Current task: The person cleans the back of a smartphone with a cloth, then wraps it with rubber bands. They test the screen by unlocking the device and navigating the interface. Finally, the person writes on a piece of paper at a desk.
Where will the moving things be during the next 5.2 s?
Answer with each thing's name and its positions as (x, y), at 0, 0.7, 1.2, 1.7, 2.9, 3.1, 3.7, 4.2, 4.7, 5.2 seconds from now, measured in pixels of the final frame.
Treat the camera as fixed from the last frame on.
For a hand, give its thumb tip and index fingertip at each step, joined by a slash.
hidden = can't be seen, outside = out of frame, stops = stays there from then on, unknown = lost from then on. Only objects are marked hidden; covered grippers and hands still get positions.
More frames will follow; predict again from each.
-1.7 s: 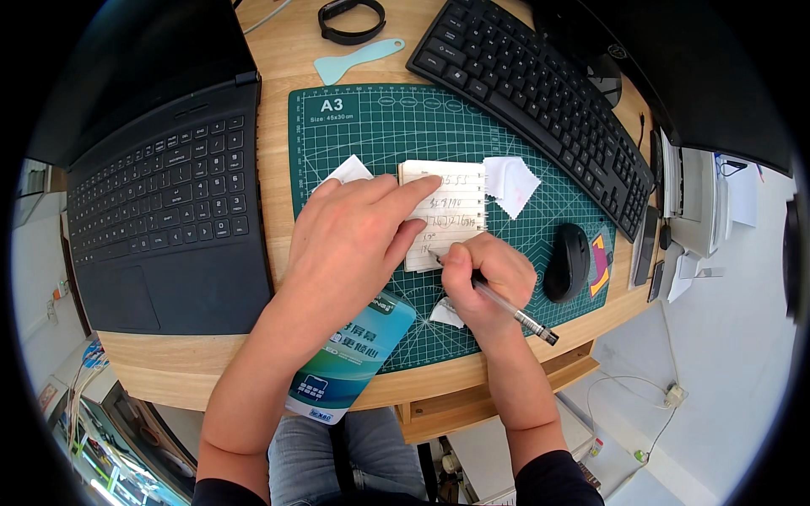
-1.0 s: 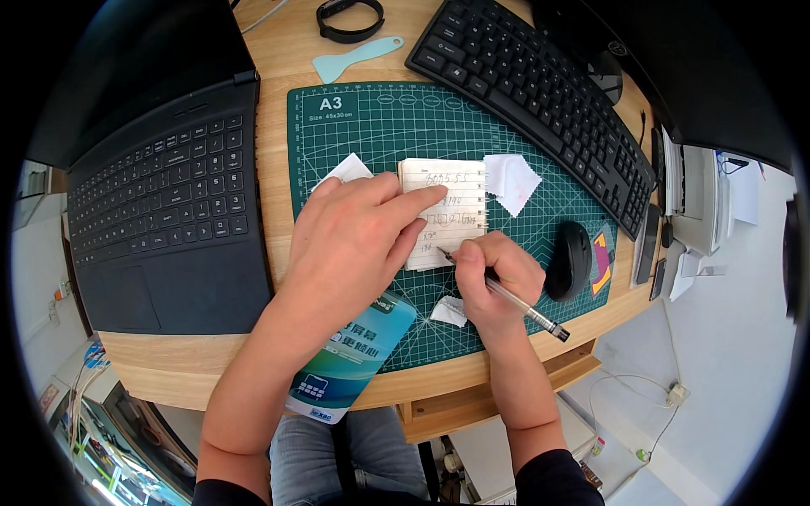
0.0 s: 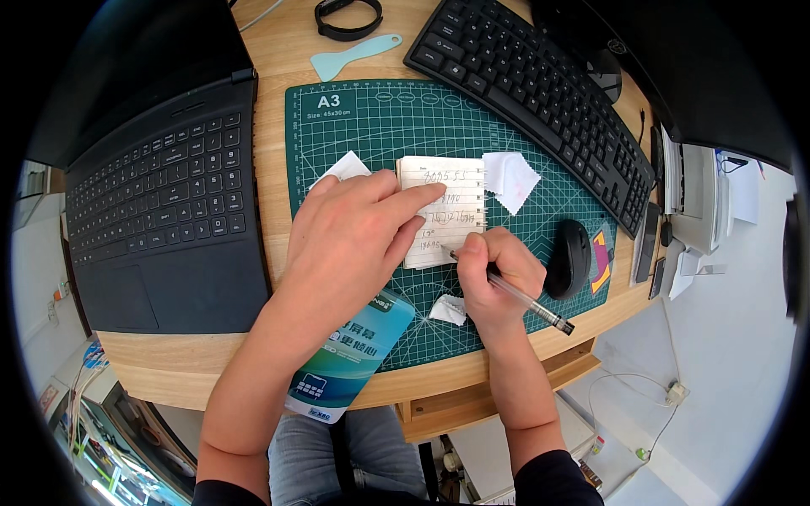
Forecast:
clear pen with black grip: (510, 290) (530, 274) (518, 284) (520, 284) (535, 284) (557, 274) (536, 296) (546, 274) stops
left hand: (412, 222)/(435, 191) (411, 226)/(437, 210) (401, 232)/(437, 217) unknown
right hand: (463, 234)/(472, 261) (492, 229)/(489, 249) (471, 234)/(481, 256) (476, 233)/(485, 259) (510, 231)/(504, 253) (541, 235)/(534, 238) (521, 243)/(501, 255) (550, 231)/(523, 240) (542, 230)/(516, 241) (533, 230)/(514, 240)

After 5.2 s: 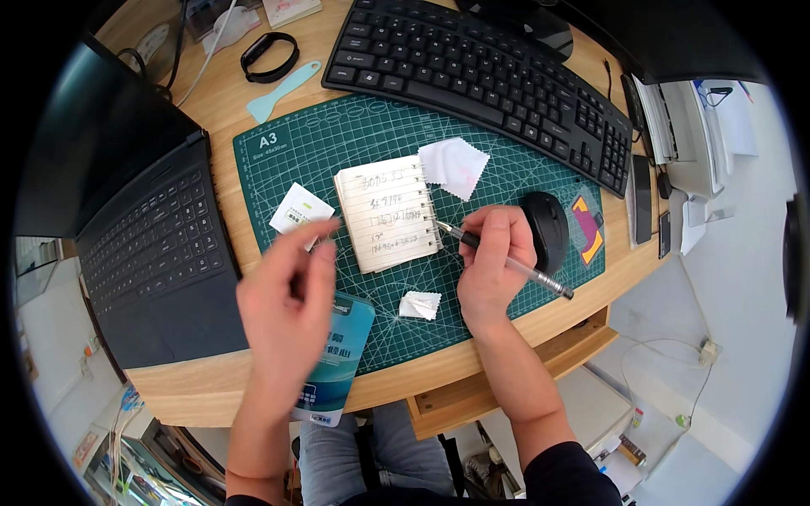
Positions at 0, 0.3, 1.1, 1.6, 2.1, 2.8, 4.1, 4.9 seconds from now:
clear pen with black grip: (505, 258) (464, 277) (462, 269) (464, 268) (470, 269) (470, 270) (476, 263) (479, 265)
left hand: (336, 257)/(343, 228) (365, 229)/(379, 211) stops
right hand: (486, 212)/(468, 227) (404, 248)/(426, 251) (411, 230)/(428, 248) (418, 225)/(430, 244) (418, 226)/(432, 246) (421, 227)/(433, 248) (437, 219)/(435, 238) (433, 220)/(441, 244)

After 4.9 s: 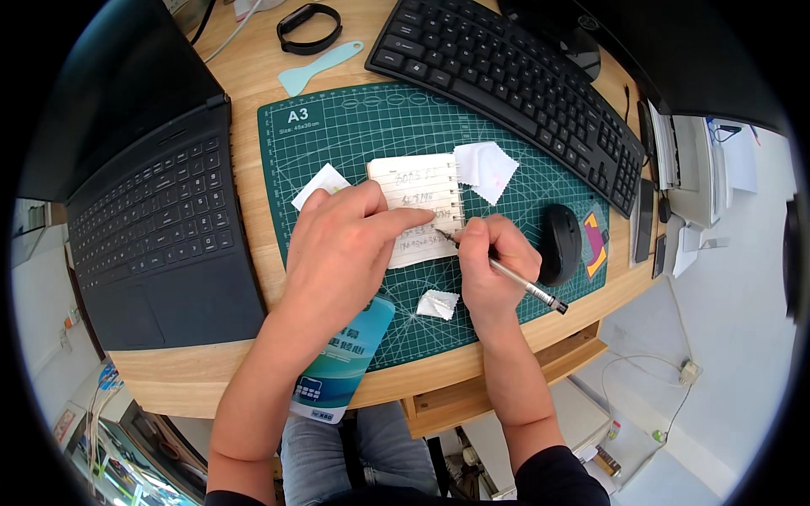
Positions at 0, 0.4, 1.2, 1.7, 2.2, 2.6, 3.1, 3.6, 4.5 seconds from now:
clear pen with black grip: (502, 269) (524, 280) (481, 365) (477, 412) hidden hidden hidden hidden hidden
wooden desk drawer: (485, 392) (485, 392) (485, 392) (485, 392) (485, 392) (485, 392) (511, 376) (528, 352) hidden
left hand: (393, 230)/(423, 217) (388, 227)/(422, 190) (406, 382)/(435, 300) (349, 446)/(347, 415) (268, 441)/(274, 422) (226, 425)/(224, 403) (234, 418)/(233, 401) (273, 454)/(266, 440) (281, 483)/(285, 469)
right hand: (462, 220)/(466, 244) (496, 226)/(496, 240) (454, 340)/(434, 351) (474, 410)/(480, 391) (369, 423)/(372, 405) (342, 360)/(335, 369) (442, 387)/(438, 383) (476, 342)/(467, 332) (336, 435)/(344, 419)

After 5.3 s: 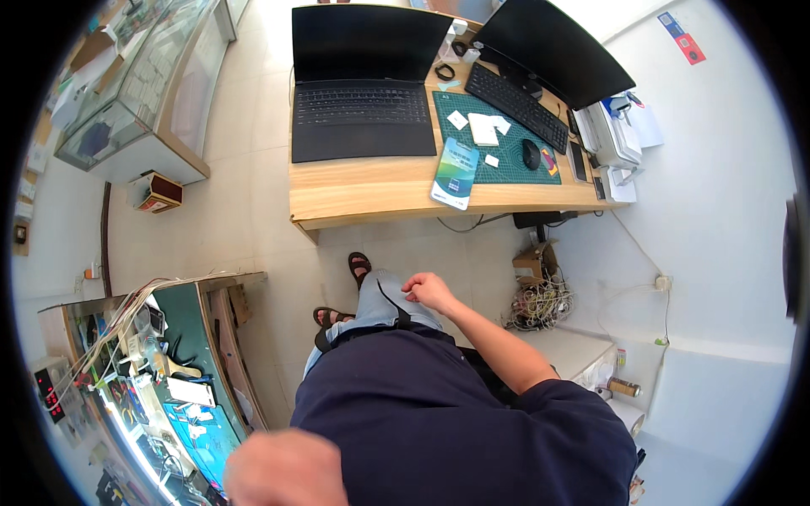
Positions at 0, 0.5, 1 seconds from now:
left hand: outside/(336, 498) outside (436, 231)/(445, 229)
right hand: (417, 289)/(406, 290) (454, 216)/(445, 225) (466, 204)/(462, 207)

